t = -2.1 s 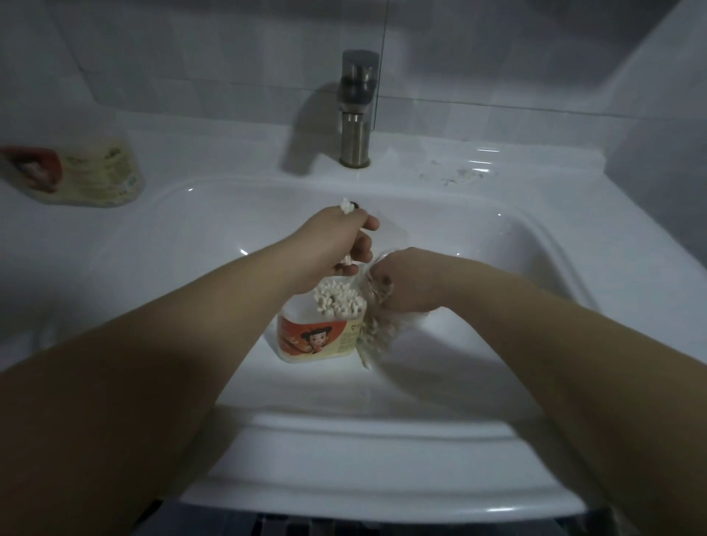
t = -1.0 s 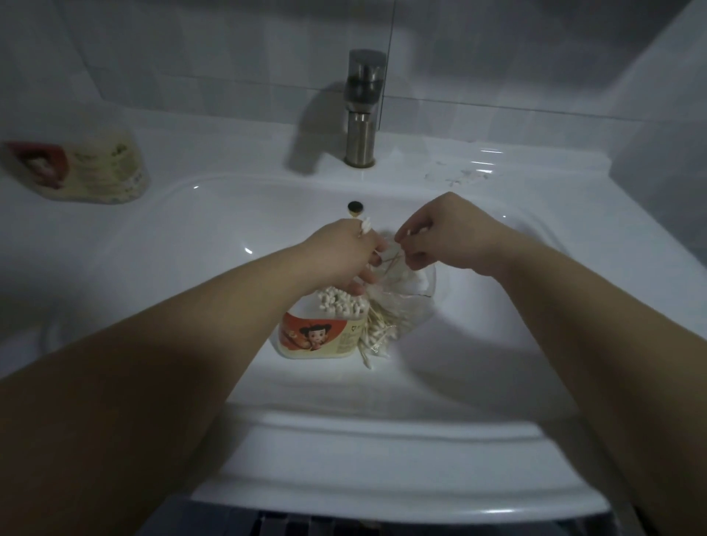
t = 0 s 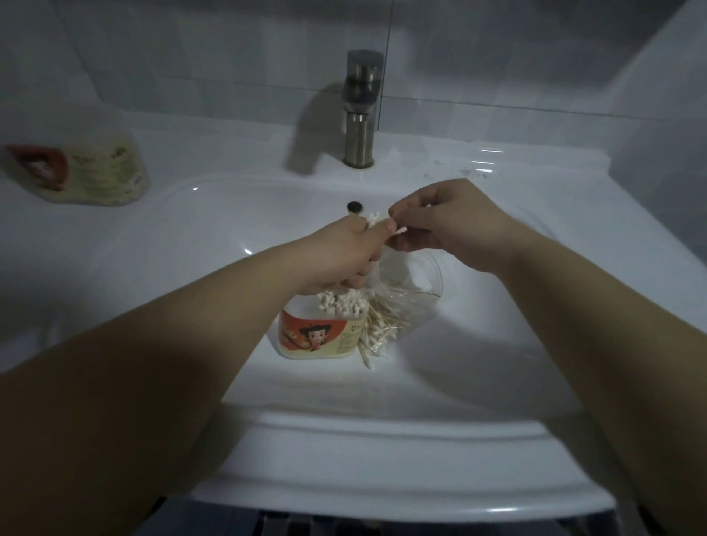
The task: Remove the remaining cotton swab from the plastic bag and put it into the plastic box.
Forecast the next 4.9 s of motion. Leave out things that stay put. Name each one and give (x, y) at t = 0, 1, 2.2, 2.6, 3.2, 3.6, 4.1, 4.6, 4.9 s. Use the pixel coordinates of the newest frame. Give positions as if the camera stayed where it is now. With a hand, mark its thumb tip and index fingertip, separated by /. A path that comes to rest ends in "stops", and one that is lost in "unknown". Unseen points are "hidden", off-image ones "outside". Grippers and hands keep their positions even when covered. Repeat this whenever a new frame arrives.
bunch of cotton swabs: (372, 224) (370, 221) (366, 215) (361, 215) (373, 221) (359, 214) (367, 223) stops
clear plastic bag: (400, 297) (400, 297) (400, 297) (400, 297) (400, 297) (400, 297) (390, 312) (387, 320) (392, 312)
left hand: (394, 219)/(386, 248) (381, 230)/(390, 245) (376, 230)/(380, 243) (387, 219)/(380, 236) (383, 232)/(388, 245) (375, 221)/(370, 233) (381, 229)/(374, 245) (381, 233)/(375, 249) (377, 236)/(379, 251)
right hand: (398, 218)/(395, 224) (400, 210)/(396, 213) (396, 208)/(394, 217) (417, 226)/(391, 208) (401, 204)/(396, 197) (410, 229)/(393, 236) (380, 299)/(370, 292) (377, 314)/(385, 315) (390, 286)/(393, 296)

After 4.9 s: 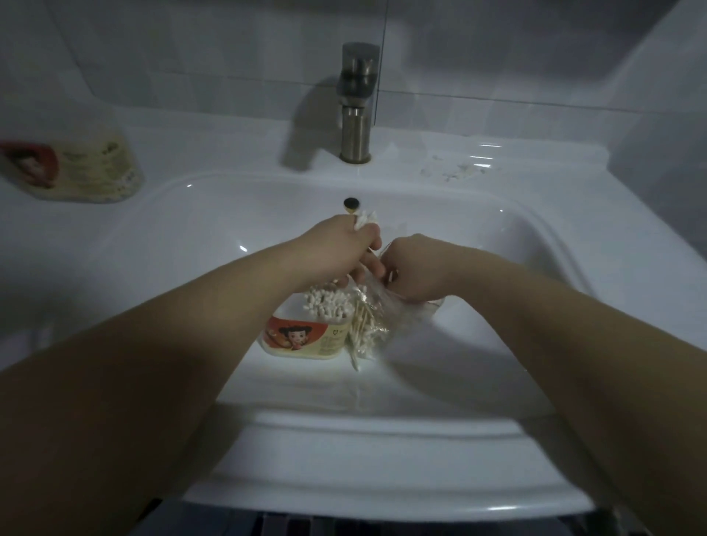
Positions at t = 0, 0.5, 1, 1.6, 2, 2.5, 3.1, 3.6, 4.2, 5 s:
bunch of cotton swabs: (365, 223) (366, 228) (361, 225) (365, 235) (356, 225) (350, 220) (353, 216) (362, 223) (345, 208) (360, 216)
clear plastic bag: (389, 309) (390, 303) (385, 299) (389, 288) (390, 285) (389, 286) (388, 280) (389, 289) (386, 279) (391, 293)
left hand: (374, 232)/(376, 247) (375, 234)/(376, 255) (368, 233)/(369, 250) (365, 242)/(365, 264) (377, 215)/(365, 249) (379, 241)/(354, 236) (357, 238)/(357, 229) (360, 248)/(365, 239) (353, 217)/(373, 215) (382, 231)/(354, 235)
right hand: (387, 282)/(390, 293) (394, 276)/(395, 282) (397, 268)/(392, 276) (411, 230)/(393, 235) (419, 221)/(398, 226) (408, 221)/(392, 221) (422, 227)/(401, 228) (419, 233)/(389, 232) (427, 226)/(399, 227) (397, 222)/(378, 227)

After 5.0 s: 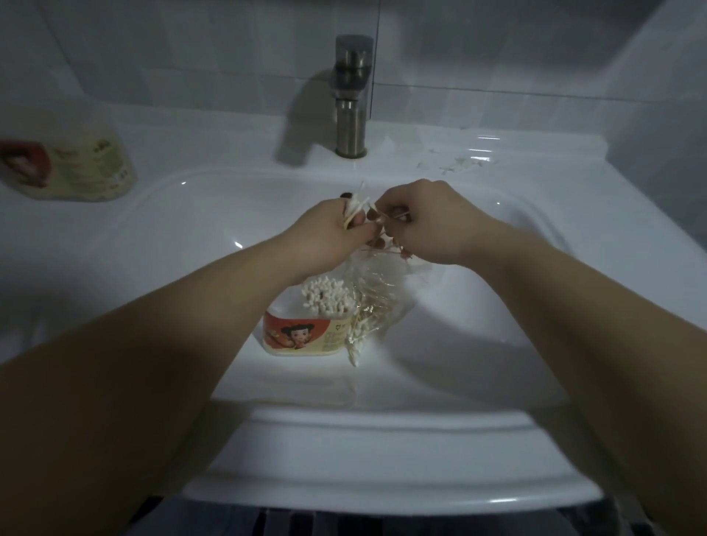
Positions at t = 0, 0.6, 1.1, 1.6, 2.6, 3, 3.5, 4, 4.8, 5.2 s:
bunch of cotton swabs: (356, 211) (363, 221) (365, 225) (363, 228) (357, 209) (356, 207) (334, 187) (340, 195) (331, 193) (345, 211)
left hand: (379, 225)/(350, 230) (377, 226)/(376, 246) (372, 227)/(375, 249) (372, 225)/(365, 254) (369, 210)/(372, 234) (380, 209)/(374, 228) (351, 183)/(364, 207) (377, 191)/(365, 211) (356, 191)/(360, 205) (367, 206)/(380, 223)
right hand: (394, 216)/(375, 221) (384, 223)/(370, 220) (396, 231)/(381, 236) (403, 233)/(388, 236) (430, 196)/(408, 188) (397, 221)/(378, 225) (399, 218)/(382, 218) (384, 205)/(383, 182) (382, 226)/(374, 181) (391, 201)/(386, 191)

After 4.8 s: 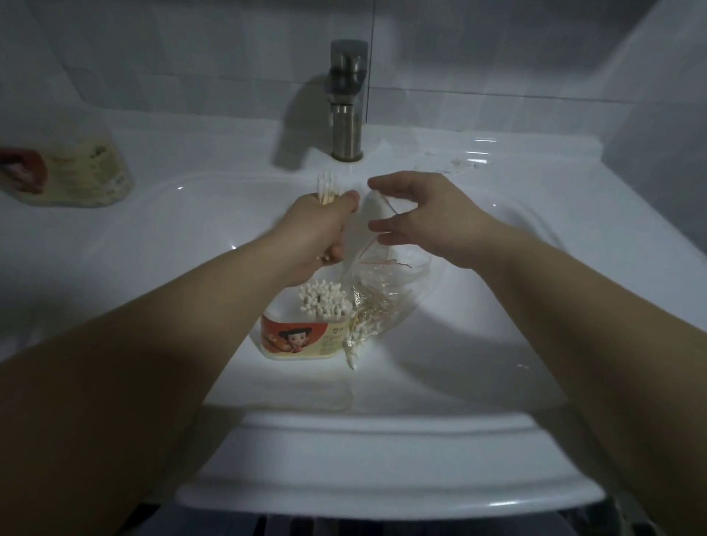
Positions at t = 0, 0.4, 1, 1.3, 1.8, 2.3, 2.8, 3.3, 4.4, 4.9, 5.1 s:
bunch of cotton swabs: (327, 197) (342, 215) (354, 219) (350, 222) (343, 227) (345, 234) (348, 233) (334, 229) (344, 236) (347, 227) (349, 231)
clear plastic bag: (386, 287) (386, 287) (386, 287) (386, 287) (386, 287) (386, 287) (386, 287) (380, 296) (380, 302) (385, 292) (384, 289)
left hand: (352, 195)/(356, 209) (363, 209)/(376, 227) (377, 219)/(381, 232) (372, 226)/(376, 234) (367, 211)/(365, 220) (363, 227)/(381, 229) (363, 217)/(370, 224) (356, 192)/(352, 217) (371, 211)/(362, 239) (382, 249)/(351, 248) (361, 260)/(349, 255)
right hand: (378, 229)/(370, 184) (387, 205)/(382, 195) (384, 217)/(346, 216) (377, 227)/(347, 189) (344, 264)/(344, 177) (332, 283)/(330, 188) (345, 278)/(340, 182) (396, 275)/(380, 285) (395, 286)/(398, 295) (391, 259)/(378, 269) (395, 252)/(373, 259)

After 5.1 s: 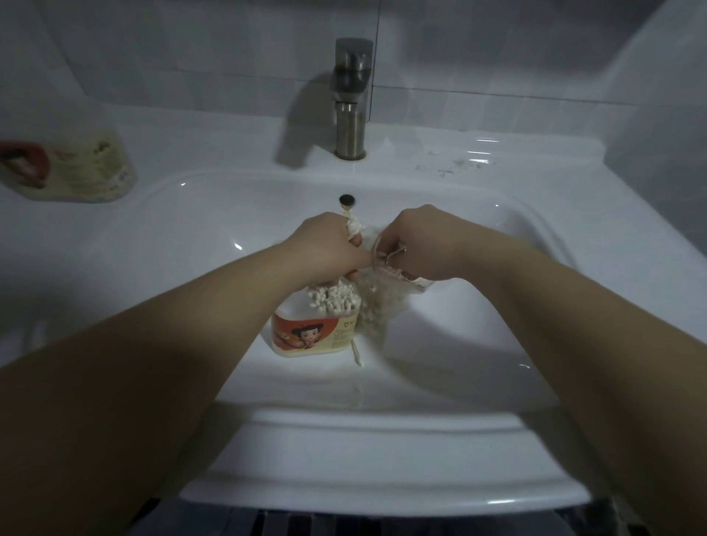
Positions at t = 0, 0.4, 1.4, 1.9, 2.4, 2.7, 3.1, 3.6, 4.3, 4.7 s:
bunch of cotton swabs: (352, 229) (354, 223) (344, 209) (339, 212) (363, 210) (353, 210) (350, 207) (354, 212) (342, 203) (331, 195)
clear plastic bag: (387, 287) (394, 275) (385, 270) (386, 263) (405, 266) stops
left hand: (363, 258)/(352, 253) (395, 234)/(360, 252) (370, 218)/(347, 231) (354, 235)/(342, 234) (398, 213)/(382, 235) (405, 225)/(387, 232) (391, 223)/(383, 226) (384, 216)/(391, 225) (371, 192)/(364, 221) (374, 197)/(348, 200)
right hand: (397, 251)/(376, 258) (408, 238)/(396, 251) (406, 246)/(374, 248) (403, 213)/(379, 208) (410, 199)/(389, 198) (402, 205)/(382, 199) (399, 204)/(385, 198) (401, 206)/(388, 203) (420, 195)/(409, 191) (392, 230)/(380, 231)

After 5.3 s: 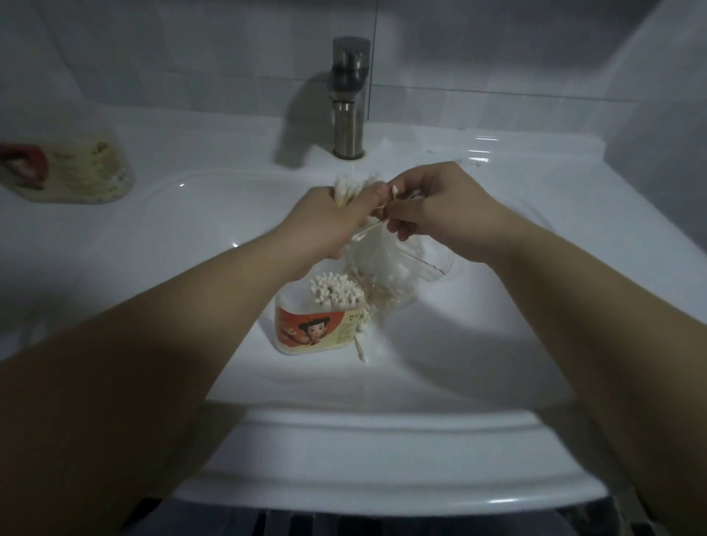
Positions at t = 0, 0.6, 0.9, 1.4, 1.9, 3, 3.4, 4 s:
bunch of cotton swabs: (348, 196) (356, 211) (354, 204) (354, 199) (358, 206) (356, 227) (344, 225) (323, 197)
left hand: (381, 180)/(374, 212) (381, 218)/(382, 237) (376, 207)/(367, 221) (384, 204)/(369, 215) (383, 209)/(384, 222) (385, 211)/(389, 227) (382, 212)/(379, 225) (332, 164)/(335, 178)
right hand: (392, 210)/(381, 209) (402, 199)/(394, 194) (401, 197)/(392, 193) (396, 204)/(388, 201) (398, 182)/(387, 184) (380, 186)/(361, 187) (354, 240)/(353, 187) (358, 254)/(375, 267)

